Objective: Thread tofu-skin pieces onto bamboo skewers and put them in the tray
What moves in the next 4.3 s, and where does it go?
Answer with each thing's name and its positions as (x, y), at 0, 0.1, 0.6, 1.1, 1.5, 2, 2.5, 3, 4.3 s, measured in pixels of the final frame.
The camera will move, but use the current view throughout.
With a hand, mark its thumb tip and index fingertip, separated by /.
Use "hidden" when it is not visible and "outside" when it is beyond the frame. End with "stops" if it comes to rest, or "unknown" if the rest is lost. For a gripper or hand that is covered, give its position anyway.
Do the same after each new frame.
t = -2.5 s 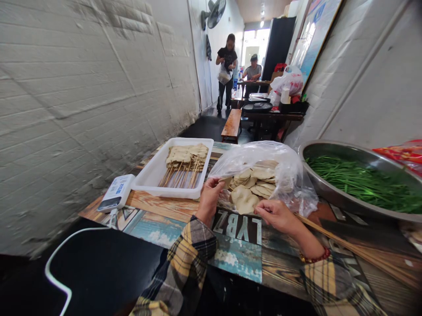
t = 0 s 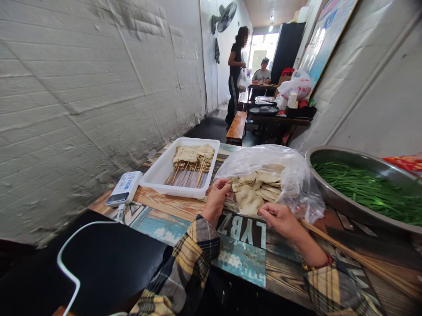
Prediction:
right hand: (260, 210)/(261, 220) (259, 210)/(261, 220) (256, 210)/(258, 220) (256, 209)/(257, 217) (257, 211)/(258, 218) (256, 211)/(256, 220) (256, 211)/(257, 222) (258, 206)/(256, 215) (253, 210)/(252, 218)

